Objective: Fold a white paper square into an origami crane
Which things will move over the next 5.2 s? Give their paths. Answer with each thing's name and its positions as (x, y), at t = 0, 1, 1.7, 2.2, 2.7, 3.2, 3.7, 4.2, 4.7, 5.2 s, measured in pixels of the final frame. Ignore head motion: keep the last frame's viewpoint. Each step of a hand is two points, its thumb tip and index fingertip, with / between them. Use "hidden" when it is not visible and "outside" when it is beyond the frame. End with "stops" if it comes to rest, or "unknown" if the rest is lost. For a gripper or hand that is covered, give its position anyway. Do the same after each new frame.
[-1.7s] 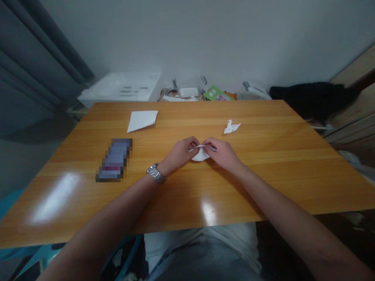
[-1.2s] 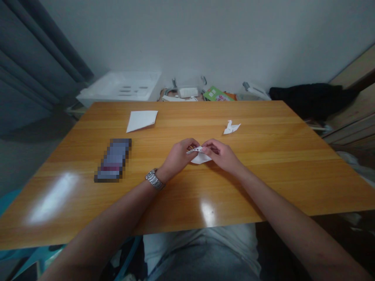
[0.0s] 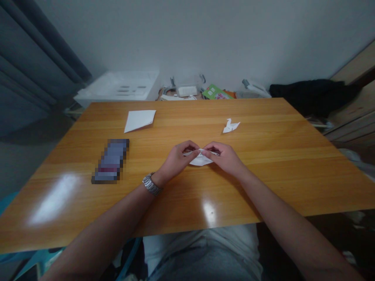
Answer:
left hand: (201, 151)/(199, 152) (200, 151)/(198, 153) (200, 154)/(198, 157) (206, 163)/(205, 149) (195, 150)/(198, 149) (197, 149)/(198, 149) (200, 149)/(198, 149) (199, 149)/(197, 146) (199, 148)/(196, 147) (197, 147)/(194, 144)

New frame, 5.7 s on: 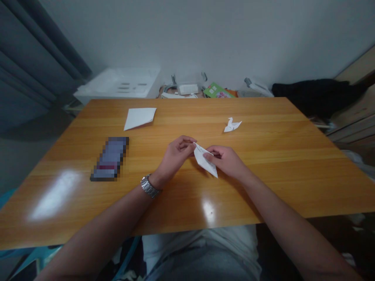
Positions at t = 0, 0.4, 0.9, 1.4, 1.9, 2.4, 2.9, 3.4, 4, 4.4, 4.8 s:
left hand: (199, 145)/(196, 143) (202, 151)/(200, 151) (201, 153)/(200, 153) (201, 151)/(200, 149) (196, 145)/(197, 140) (201, 153)/(200, 154) (198, 149)/(197, 151) (195, 147)/(195, 148) (201, 149)/(197, 147) (201, 147)/(199, 147) (200, 146)/(198, 147)

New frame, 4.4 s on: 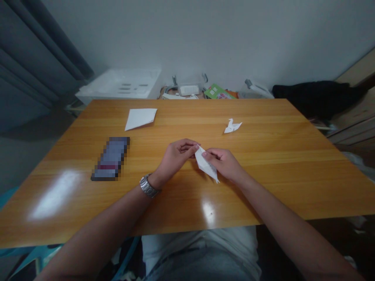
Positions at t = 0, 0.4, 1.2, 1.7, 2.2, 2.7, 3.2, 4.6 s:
white diamond-folded origami paper: (206, 163) (206, 164) (205, 165) (205, 166) (206, 163) (205, 159) (202, 157) (200, 154)
right hand: (202, 154)/(200, 160) (202, 155)/(201, 162) (201, 156)/(198, 159) (201, 156)/(199, 161) (203, 155)/(204, 164) (207, 153)/(209, 162) (207, 154)/(205, 155) (215, 144)/(211, 144)

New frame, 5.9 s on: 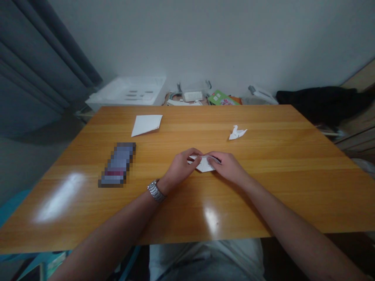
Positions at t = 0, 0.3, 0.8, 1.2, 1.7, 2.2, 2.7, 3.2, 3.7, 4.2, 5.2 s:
right hand: (208, 159)/(203, 160) (208, 160)/(204, 161) (208, 159)/(205, 158) (209, 157)/(206, 153) (208, 159)/(207, 157) (210, 157)/(208, 156) (209, 158)/(207, 157) (209, 159)/(208, 164) (215, 155)/(205, 153) (211, 159)/(209, 162) (209, 162)/(209, 169)

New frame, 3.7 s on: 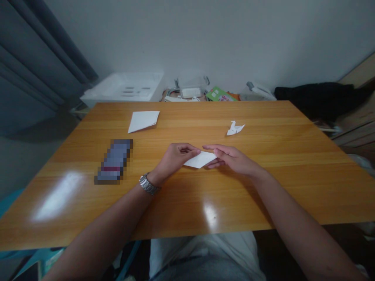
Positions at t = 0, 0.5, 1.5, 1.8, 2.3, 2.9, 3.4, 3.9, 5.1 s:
white diamond-folded origami paper: (200, 159) (202, 159) (208, 164) (208, 161) (207, 162) (206, 164) (205, 162) (204, 160) (199, 155)
left hand: (202, 152)/(200, 153) (203, 152)/(201, 152) (199, 147)/(200, 156) (195, 143)/(199, 150) (198, 145)/(199, 153) (205, 155)/(203, 157) (204, 153)/(204, 157) (203, 151)/(202, 155) (205, 154)/(204, 157)
right hand: (213, 151)/(203, 148) (209, 155)/(207, 158) (207, 158)/(207, 165) (209, 155)/(210, 163) (207, 156)/(208, 165) (206, 158)/(208, 166) (207, 157)/(208, 164) (206, 157)/(212, 166) (205, 159)/(203, 166)

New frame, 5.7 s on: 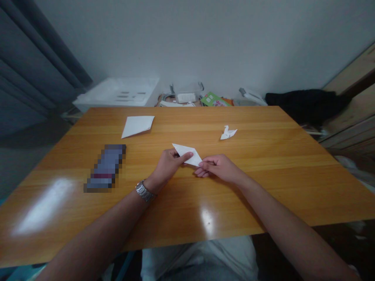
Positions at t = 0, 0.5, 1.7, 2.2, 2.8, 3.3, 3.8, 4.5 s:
white diamond-folded origami paper: (189, 155) (186, 153) (194, 165) (195, 161) (198, 156) (197, 157) stops
left hand: (194, 154)/(191, 158) (191, 151)/(190, 153) (199, 163)/(196, 165) (194, 159)/(193, 156) (198, 170)/(197, 157) (194, 170)/(197, 158) (189, 178)/(191, 161) (193, 175)/(194, 158)
right hand: (199, 165)/(197, 170) (201, 161)/(199, 166) (203, 158)/(202, 161) (204, 155)/(205, 161) (205, 152)/(203, 147) (195, 167)/(194, 151) stops

